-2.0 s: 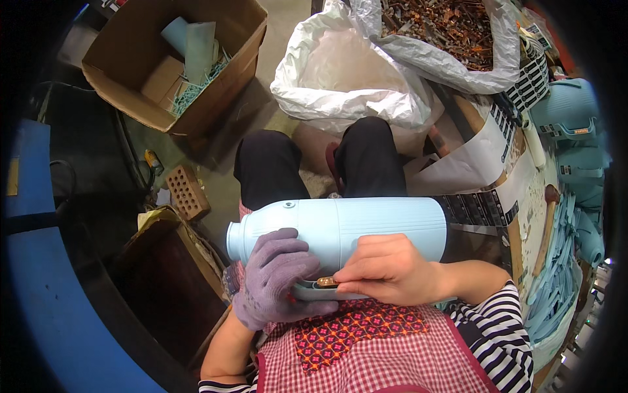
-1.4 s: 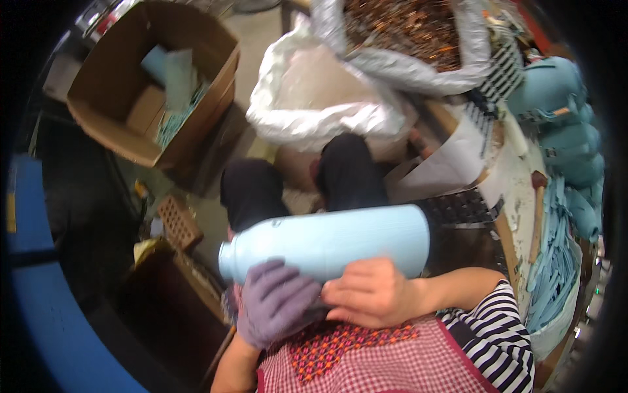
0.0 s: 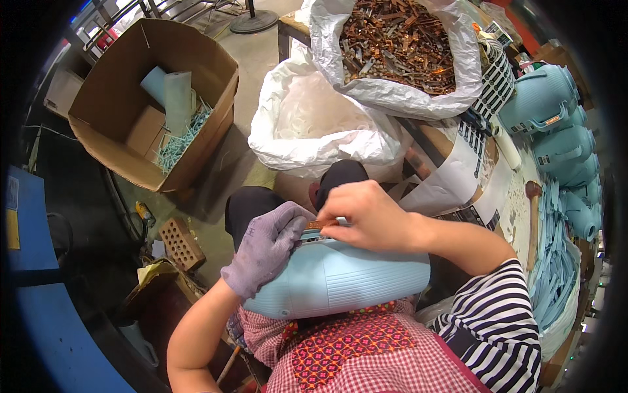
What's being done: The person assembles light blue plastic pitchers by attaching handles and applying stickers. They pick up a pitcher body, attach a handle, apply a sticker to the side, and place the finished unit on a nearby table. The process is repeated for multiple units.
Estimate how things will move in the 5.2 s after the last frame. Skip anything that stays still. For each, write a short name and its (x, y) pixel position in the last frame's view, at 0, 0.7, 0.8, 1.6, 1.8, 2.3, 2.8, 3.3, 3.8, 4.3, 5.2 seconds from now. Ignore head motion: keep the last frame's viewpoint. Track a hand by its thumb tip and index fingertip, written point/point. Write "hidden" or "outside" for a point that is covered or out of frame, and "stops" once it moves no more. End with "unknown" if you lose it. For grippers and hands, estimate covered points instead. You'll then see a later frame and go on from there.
light blue plastic pitcher body: (332, 277) (336, 279) (347, 279) (458, 236) (459, 235) (455, 233) (318, 232) (306, 231) (309, 220) (312, 218) (322, 253)
small copper trim strip: (319, 225) (325, 235) (326, 236) (478, 193) (477, 188) (476, 188) hidden hidden hidden hidden hidden
wooden-handled hammer: (534, 211) (534, 211) (534, 211) (526, 188) (500, 197) (523, 173) (533, 228) stops
narrow black logo sticker: hidden hidden hidden (478, 168) (478, 168) (478, 168) (476, 167) (419, 182) (312, 210) (311, 209) hidden
left hand: (303, 223)/(308, 221) (310, 237)/(304, 223) (317, 239)/(312, 222) (418, 153)/(415, 160) (418, 154)/(415, 159) (411, 150)/(407, 154) (279, 137)/(256, 153) (251, 159)/(245, 157) (274, 192)/(271, 169) (278, 193)/(269, 168) (324, 177)/(322, 128)
right hand: (328, 231)/(327, 222) (324, 239)/(330, 224) (330, 244)/(338, 231) (513, 196)/(519, 174) (489, 216)/(491, 186) (510, 179)/(514, 163) (466, 160)/(470, 150) (431, 198)/(435, 197) (319, 215)/(319, 214) (326, 212)/(324, 213) (423, 210)/(427, 210)

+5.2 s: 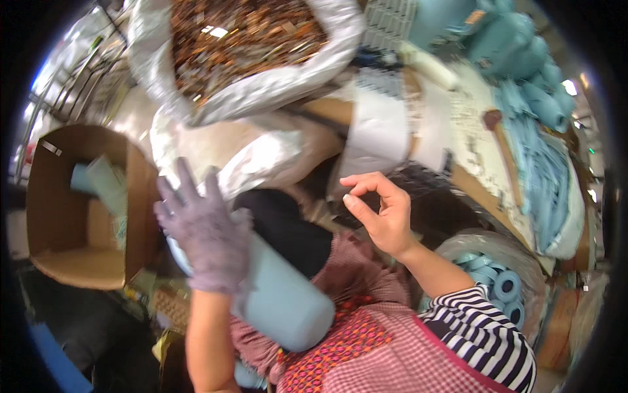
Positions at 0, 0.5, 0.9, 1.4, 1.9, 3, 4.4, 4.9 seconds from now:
light blue plastic pitcher body: (267, 287) (249, 277) (262, 268) (250, 272) (246, 276) (225, 278) (280, 271) (251, 252)
small copper trim strip: hidden (207, 306) hidden hidden hidden hidden (213, 350) hidden
black barcode sticker: hidden (445, 149) (413, 197) (336, 289) (312, 312) (257, 326) (327, 285) hidden
light blue round base cap: hidden hidden hidden hidden hidden hidden (389, 231) (384, 217)
left hand: (236, 213)/(206, 169) (165, 210)/(172, 198) (197, 192)/(176, 206) (269, 292)/(254, 262) (259, 277)/(258, 260) (156, 203)/(161, 194) (169, 311)/(166, 282) (123, 300)/(110, 279)
right hand: (350, 198)/(356, 195) (444, 152)/(448, 141) (445, 159)/(449, 158) (339, 282)/(340, 278) (306, 310)/(309, 304) (454, 231)/(452, 235) (389, 298)/(390, 248) (381, 279)/(387, 232)

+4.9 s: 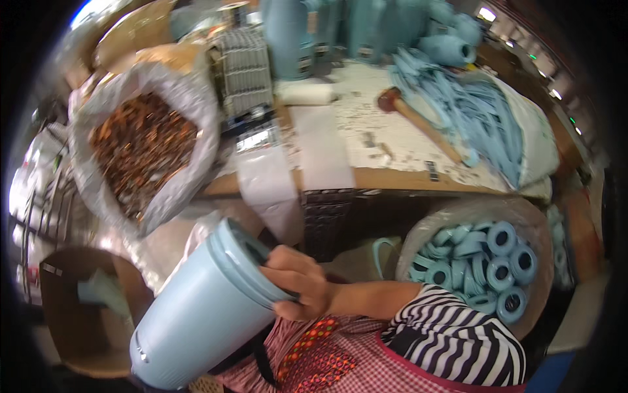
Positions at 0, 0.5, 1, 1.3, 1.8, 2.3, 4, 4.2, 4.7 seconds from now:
light blue plastic pitcher body: (208, 309) (208, 327) (223, 322) (222, 311) (213, 342) (216, 366) (207, 331) (167, 312) (378, 33)
narrow black logo sticker: (140, 347) (161, 361) (169, 361) (167, 350) hidden hidden hidden hidden hidden
light blue round base cap: (251, 259) (275, 277) (279, 267) (276, 251) hidden hidden hidden hidden hidden
light blue curved carrying handle: hidden hidden hidden hidden hidden (359, 70) (280, 374) outside hidden
left hand: (139, 367)/(127, 355) (146, 379)/(144, 358) (152, 378)/(154, 360) (157, 376)/(157, 354) outside (223, 391)/(182, 345) (190, 368)/(180, 368) (108, 330)/(101, 321) (184, 332)/(180, 324)
right hand: (274, 306)/(254, 270) (292, 311)/(274, 269) (332, 188)/(268, 168) (284, 281)/(254, 235) (330, 169)/(323, 165) (377, 95)/(367, 102) (202, 267)/(195, 289) (211, 269)/(217, 266) (391, 26)/(399, 32)

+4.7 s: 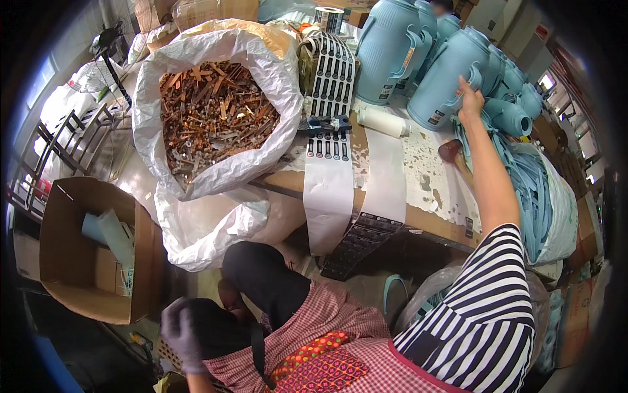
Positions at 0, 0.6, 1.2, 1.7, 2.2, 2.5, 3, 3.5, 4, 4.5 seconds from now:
roll strip of barcode labels: (383, 206) (379, 194) (372, 206) (377, 201) (375, 212) stops
white strip of black logo stickers: (328, 169) (328, 169) (328, 169) (328, 169) (323, 187) (311, 194) stops
light blue plastic pitcher body: hidden hidden outside outside outside outside outside outside (176, 365) (74, 301)
left hand: (185, 311)/(183, 302) (360, 253)/(357, 240) (352, 260)/(350, 255) (358, 245)/(356, 238) (316, 249)/(308, 251) (253, 285)/(233, 271) outside outside outside/(129, 381) (54, 345)/(48, 340)
right hand: (458, 76)/(463, 83) (374, 136)/(375, 109) (384, 164)/(384, 144) (378, 157)/(385, 141) (330, 121)/(323, 104) (385, 148)/(371, 118) (391, 92)/(385, 77) (192, 346)/(180, 336) (182, 330)/(161, 329) (210, 203)/(210, 202)

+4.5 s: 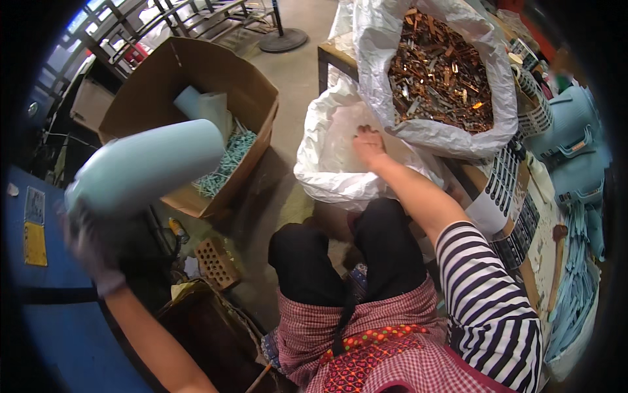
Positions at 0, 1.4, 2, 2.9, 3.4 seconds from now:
light blue plastic pitcher body: (147, 167) (387, 309) (341, 311) (363, 279) (362, 280)
left hand: (84, 209)/(78, 200) (408, 361)/(409, 330) (296, 325)/(286, 302) (349, 326)/(356, 324) (357, 343)/(343, 312)
right hand: (358, 144)/(356, 143) (432, 354)/(439, 337) (429, 105)/(429, 101) (368, 325)/(362, 313) (371, 332)/(366, 325)

